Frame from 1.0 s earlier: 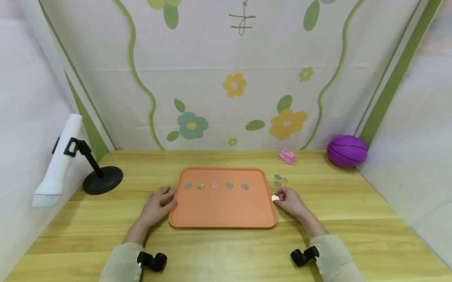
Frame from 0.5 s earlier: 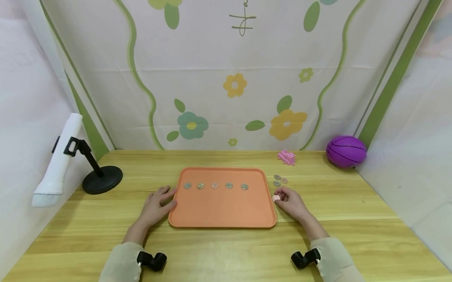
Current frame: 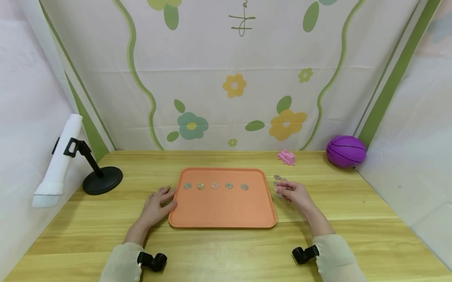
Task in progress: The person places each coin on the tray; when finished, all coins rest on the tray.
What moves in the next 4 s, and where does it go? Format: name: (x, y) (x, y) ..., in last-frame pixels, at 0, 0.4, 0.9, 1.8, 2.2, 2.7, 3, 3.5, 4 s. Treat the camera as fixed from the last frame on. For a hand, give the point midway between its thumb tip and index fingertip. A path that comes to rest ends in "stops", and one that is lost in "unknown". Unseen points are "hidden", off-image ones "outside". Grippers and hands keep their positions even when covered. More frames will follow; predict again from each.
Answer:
copper-colored coin: (278, 189) (262, 182) (223, 184) (185, 202) stops
right hand: (277, 188) (261, 181) (223, 184) (183, 202) (181, 205) (186, 200) (202, 194) (248, 185) (279, 187)

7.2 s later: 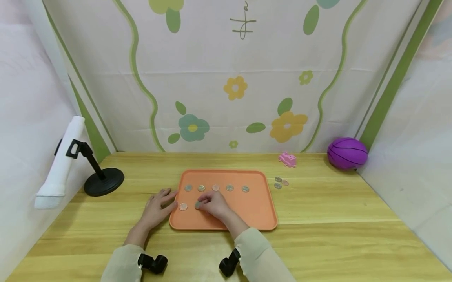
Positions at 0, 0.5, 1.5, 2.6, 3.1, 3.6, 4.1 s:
right hand: (196, 205) (200, 202) (269, 179) (286, 182) (286, 185) (285, 185) (268, 179)

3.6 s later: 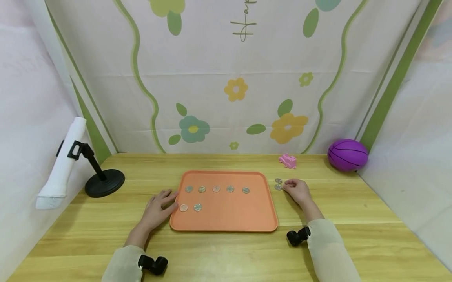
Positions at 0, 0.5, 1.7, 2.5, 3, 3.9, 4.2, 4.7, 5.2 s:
copper-colored coin: (285, 186) hidden (215, 206) stops
right hand: (286, 186) (269, 180) (213, 205) (226, 197) (267, 182) (279, 187) stops

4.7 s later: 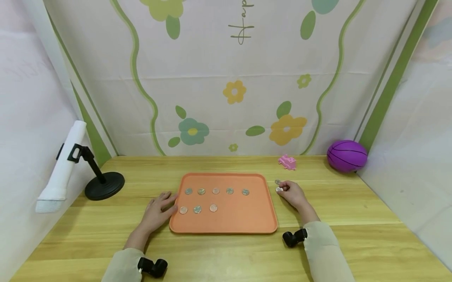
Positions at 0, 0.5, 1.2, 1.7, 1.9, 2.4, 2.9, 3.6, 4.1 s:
silver coin: (279, 190) (278, 189) (245, 192) (230, 205) stops
right hand: (280, 191) (278, 189) (247, 193) (230, 206) (229, 208) (229, 209) (242, 193) (277, 177) (279, 179)

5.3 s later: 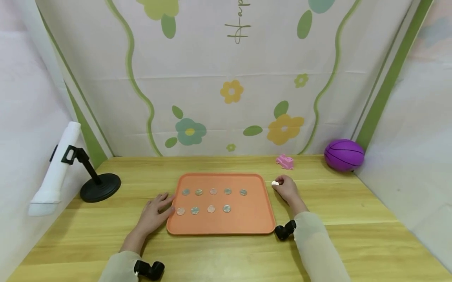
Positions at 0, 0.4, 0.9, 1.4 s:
silver coin: (275, 183) (274, 185) (259, 187) hidden
right hand: (276, 185) (274, 184) (259, 188) unknown

